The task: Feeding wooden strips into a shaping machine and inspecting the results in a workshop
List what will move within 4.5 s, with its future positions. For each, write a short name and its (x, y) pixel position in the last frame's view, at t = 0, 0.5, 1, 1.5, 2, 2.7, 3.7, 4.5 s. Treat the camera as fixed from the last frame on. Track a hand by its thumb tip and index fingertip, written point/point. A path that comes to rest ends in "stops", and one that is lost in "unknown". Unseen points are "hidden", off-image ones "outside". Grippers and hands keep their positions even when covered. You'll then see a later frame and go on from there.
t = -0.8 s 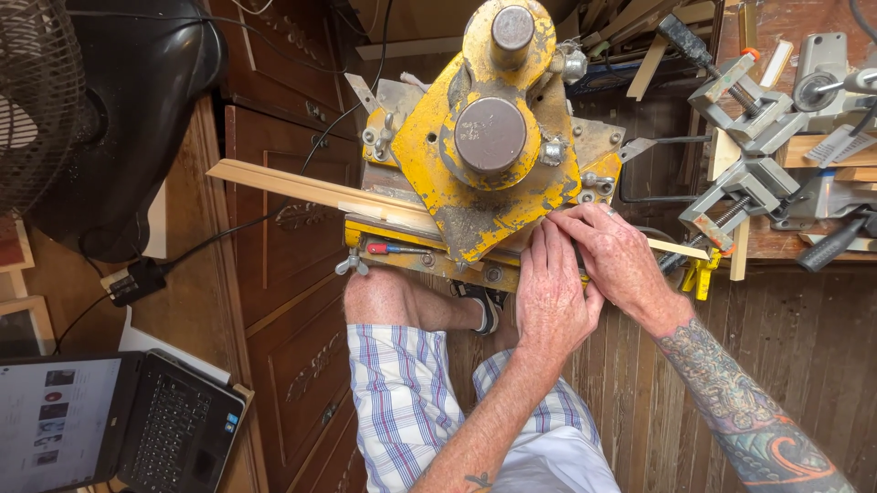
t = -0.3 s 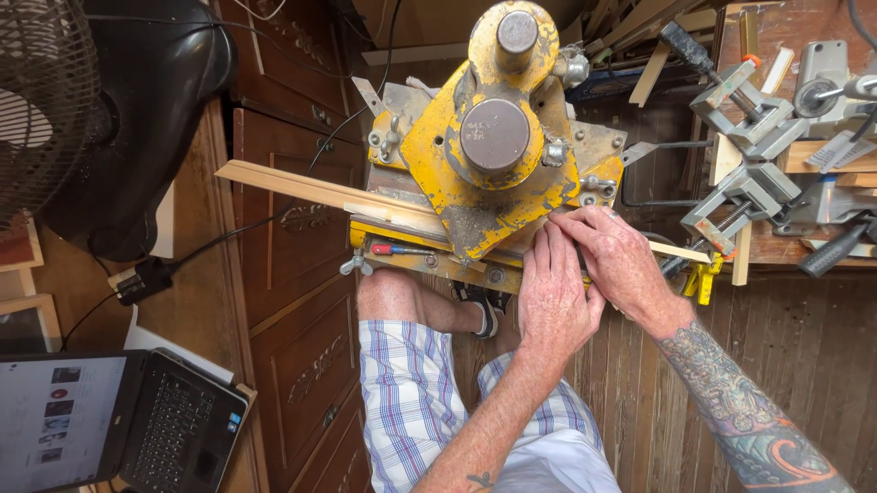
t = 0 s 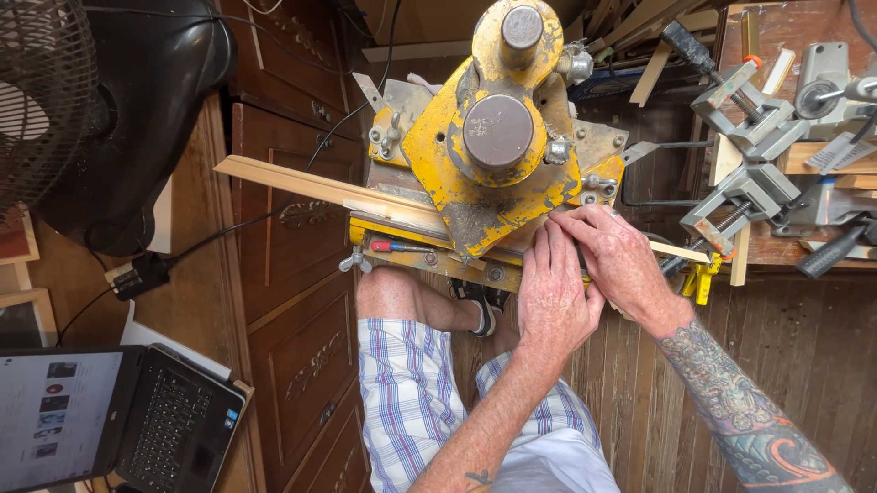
left hand: (595, 284)/(564, 228) (593, 283)/(562, 227) (594, 285)/(562, 228) (595, 285)/(562, 229) (596, 287)/(563, 228) (596, 285)/(562, 228) (581, 310)/(556, 255) (557, 322)/(538, 270)
right hand: (576, 236)/(554, 224) (576, 235)/(554, 222) (577, 236)/(555, 222) (576, 236)/(551, 224) (577, 236)/(554, 224) (575, 236)/(553, 222) (563, 254)/(550, 218) (534, 274)/(551, 217)

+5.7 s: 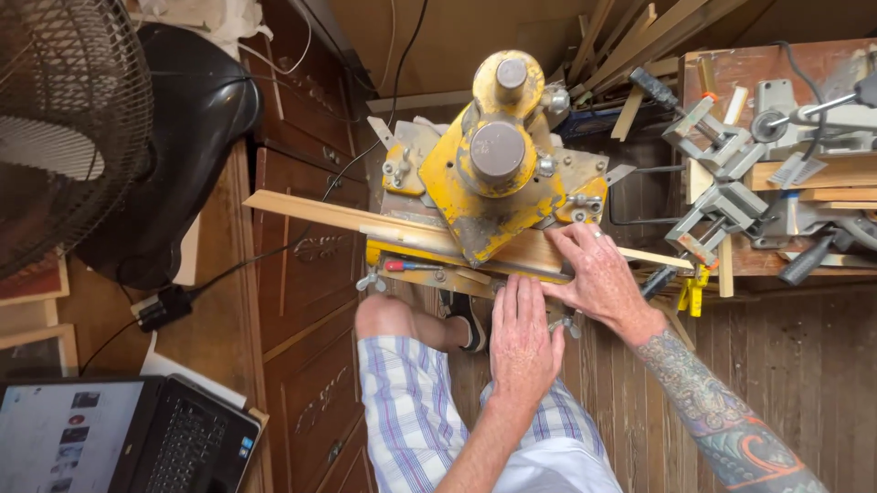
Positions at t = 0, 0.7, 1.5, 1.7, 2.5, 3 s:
short pale wooden strip: (632, 253) (649, 257) (704, 332) (731, 354) (735, 364) (686, 340)
left hand: (560, 327)/(535, 283) (554, 326)/(537, 281) (622, 324)/(620, 301) (639, 344)/(639, 318) (648, 354)/(653, 328) (602, 321)/(604, 303)
right hand: (532, 285)/(546, 233) (560, 279)/(549, 237) (654, 338)/(649, 317) (672, 355)/(663, 336) (670, 358)/(667, 351) (634, 340)/(627, 320)

